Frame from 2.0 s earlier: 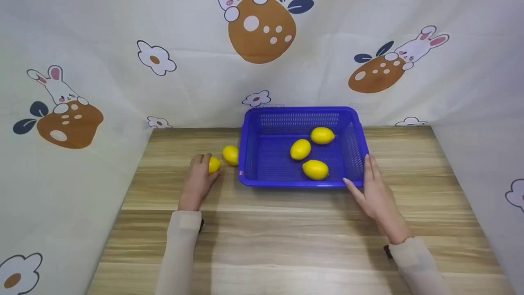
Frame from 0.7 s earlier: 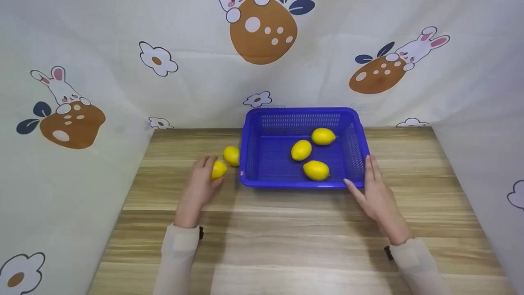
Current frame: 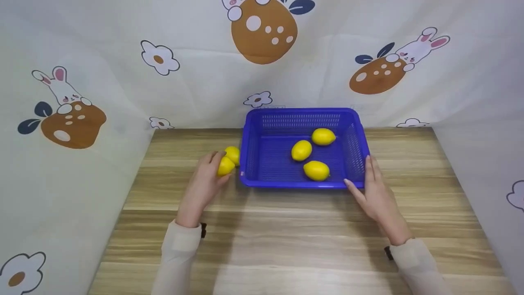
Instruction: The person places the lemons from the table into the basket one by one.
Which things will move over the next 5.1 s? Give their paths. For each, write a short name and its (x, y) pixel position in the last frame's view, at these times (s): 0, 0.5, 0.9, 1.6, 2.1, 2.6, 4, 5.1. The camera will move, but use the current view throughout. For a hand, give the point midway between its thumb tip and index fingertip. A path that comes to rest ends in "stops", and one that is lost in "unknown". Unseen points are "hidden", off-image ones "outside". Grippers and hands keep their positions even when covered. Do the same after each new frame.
yellow lemon: (224, 166) (235, 162) (245, 160) (258, 161) (262, 159) (271, 157) (282, 163) (285, 146)
left hand: (224, 165) (237, 163) (247, 162) (259, 163) (265, 160) (273, 158) (280, 154) (266, 156)

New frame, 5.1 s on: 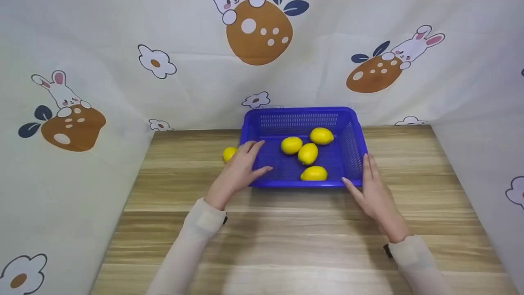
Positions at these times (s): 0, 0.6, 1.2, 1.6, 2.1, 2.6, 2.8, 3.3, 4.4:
left hand: (264, 156) (252, 155) (238, 151) (233, 150) (229, 151) (229, 152) (230, 152) (231, 152) (233, 157)

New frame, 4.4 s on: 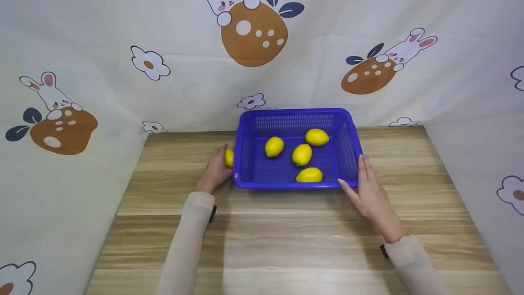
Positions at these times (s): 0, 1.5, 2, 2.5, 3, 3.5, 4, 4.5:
yellow lemon: (228, 158) (227, 160) (222, 163) (220, 163) (217, 162) (217, 159) (217, 158) (220, 156)
left hand: (229, 159) (226, 162) (220, 164) (218, 165) (215, 163) (215, 161) (216, 160) (221, 158)

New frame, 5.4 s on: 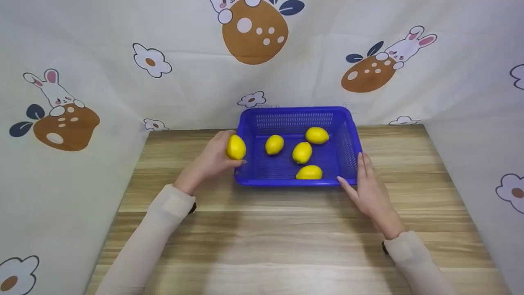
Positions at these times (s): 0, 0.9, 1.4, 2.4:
yellow lemon: (236, 147) (257, 148) (263, 150) (260, 146)
left hand: (237, 149) (259, 150) (265, 151) (260, 153)

